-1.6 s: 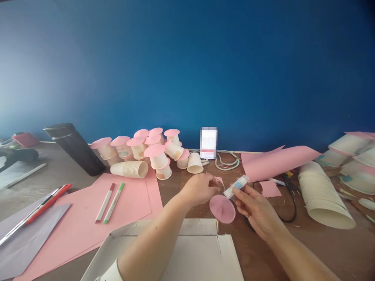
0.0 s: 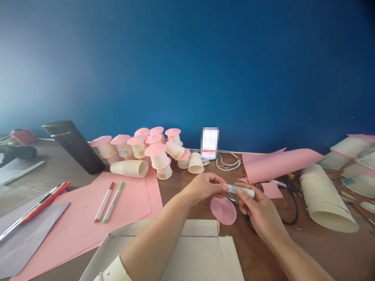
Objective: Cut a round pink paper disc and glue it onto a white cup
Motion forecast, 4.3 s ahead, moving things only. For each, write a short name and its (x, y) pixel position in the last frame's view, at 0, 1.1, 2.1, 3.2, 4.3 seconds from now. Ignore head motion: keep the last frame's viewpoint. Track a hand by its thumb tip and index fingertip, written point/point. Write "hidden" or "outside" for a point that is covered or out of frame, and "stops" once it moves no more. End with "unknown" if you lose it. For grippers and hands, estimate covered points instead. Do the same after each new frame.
small white glue bottle: (240, 190) (245, 193) (245, 204) (242, 202) (241, 199)
left hand: (233, 187)/(227, 186) (197, 195)/(199, 192) (208, 209)/(213, 212) (210, 211)/(218, 212) (222, 222)/(215, 214)
right hand: (237, 189)/(234, 185) (240, 192)/(235, 192) (243, 199)/(238, 206) (241, 197)/(236, 204) (239, 192)/(236, 202)

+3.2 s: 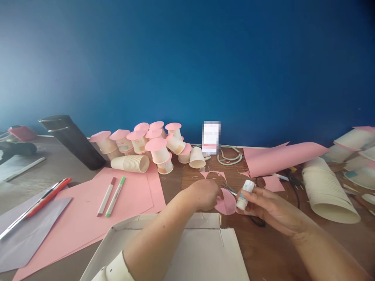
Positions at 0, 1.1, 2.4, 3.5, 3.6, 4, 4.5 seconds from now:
small white glue bottle: (245, 195) (244, 192) (244, 190) (235, 193) (234, 194) (233, 196) (233, 197)
left hand: (212, 204)/(219, 205) (224, 215)/(217, 207) (234, 222)/(225, 206) (224, 194)/(218, 201) (223, 194)/(218, 201) (224, 193)/(217, 200) (221, 194)/(218, 201)
right hand: (243, 190)/(238, 197) (242, 186)/(239, 195) (243, 184)/(240, 194) (228, 196)/(228, 194) (228, 197)/(227, 193) (228, 198)/(224, 192) (228, 201)/(224, 195)

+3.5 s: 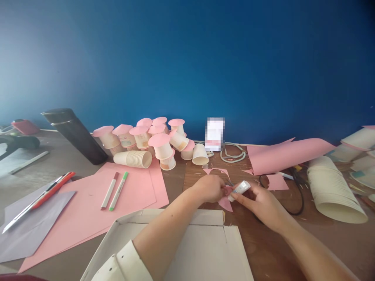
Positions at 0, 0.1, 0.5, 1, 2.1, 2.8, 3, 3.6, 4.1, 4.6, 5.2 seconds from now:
small white glue bottle: (240, 190) (239, 191) (237, 193) (237, 194) (237, 199) (235, 193) (235, 192) (236, 191) (236, 193) (236, 198) (234, 197)
right hand: (232, 193)/(232, 191) (232, 195)/(231, 190) (231, 195)/(228, 189) (232, 198)/(227, 192) (233, 204)/(229, 200) (232, 196)/(227, 191) (232, 196)/(228, 193) (232, 192)/(234, 193) (229, 195)/(229, 193) (232, 203)/(228, 196) (228, 201)/(225, 192)

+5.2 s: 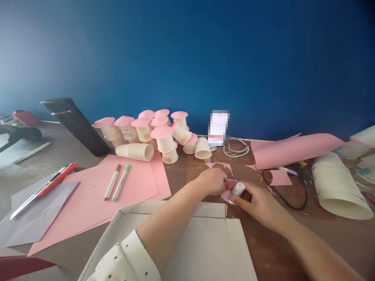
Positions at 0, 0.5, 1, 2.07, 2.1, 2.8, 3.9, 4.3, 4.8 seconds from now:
small white glue bottle: (237, 191) (243, 194) (239, 191) (242, 187) (242, 187) (244, 185) (241, 188) (239, 190) (238, 193)
right hand: (231, 195)/(228, 186) (236, 194)/(237, 195) (233, 195)/(233, 192) (240, 183)/(236, 187) (242, 183)/(237, 186) (245, 182)/(246, 185) (237, 185)/(236, 188) (233, 191)/(234, 190) (232, 197)/(231, 195)

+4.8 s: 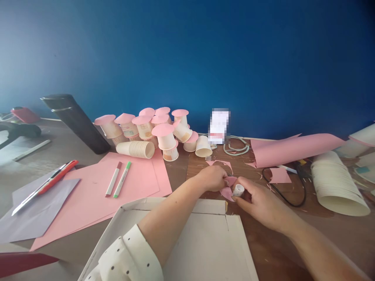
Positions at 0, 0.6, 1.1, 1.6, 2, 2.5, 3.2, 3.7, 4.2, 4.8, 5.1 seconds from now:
small white glue bottle: (238, 190) (242, 185) (237, 192) (240, 184) (236, 183) (254, 174) (260, 174) (249, 168) (236, 155) stops
left hand: (226, 184)/(224, 188) (227, 184)/(224, 188) (226, 184)/(224, 188) (229, 184)/(224, 188) (231, 183)/(224, 188) (229, 185)/(225, 188) (229, 184)/(225, 188) (228, 184)/(224, 187) (236, 189)/(229, 189) (218, 173)/(213, 178) (218, 172)/(213, 177)
right hand: (232, 194)/(232, 192) (236, 189)/(240, 189) (230, 196)/(225, 185) (234, 187)/(237, 186) (233, 188)/(237, 188) (250, 171)/(251, 177) (259, 164)/(256, 170) (253, 169)/(254, 169) (253, 171)/(252, 169) (239, 180)/(240, 182) (238, 180)/(241, 175)

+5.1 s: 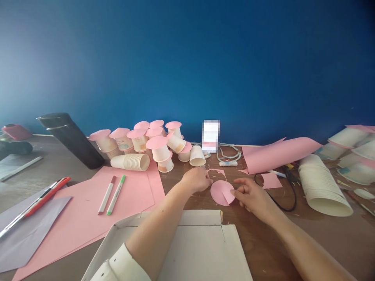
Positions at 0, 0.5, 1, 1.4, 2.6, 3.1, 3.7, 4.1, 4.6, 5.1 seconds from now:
pink paper disc: (223, 193) (222, 147) (224, 152) (220, 157) (221, 157) (222, 157) (220, 158) (224, 159) (225, 161) (224, 162)
left hand: (212, 180)/(208, 186) (204, 152)/(208, 157) (209, 156)/(210, 159) (211, 161)/(214, 165) (215, 162)/(216, 165) (217, 164)/(217, 167) (217, 165)/(213, 167) (222, 165)/(217, 168) (224, 169)/(219, 173) (223, 171)/(220, 173)
right hand: (231, 188)/(234, 183) (232, 151)/(232, 147) (229, 158)/(227, 163) (226, 161)/(225, 167) (226, 163)/(226, 167) unknown

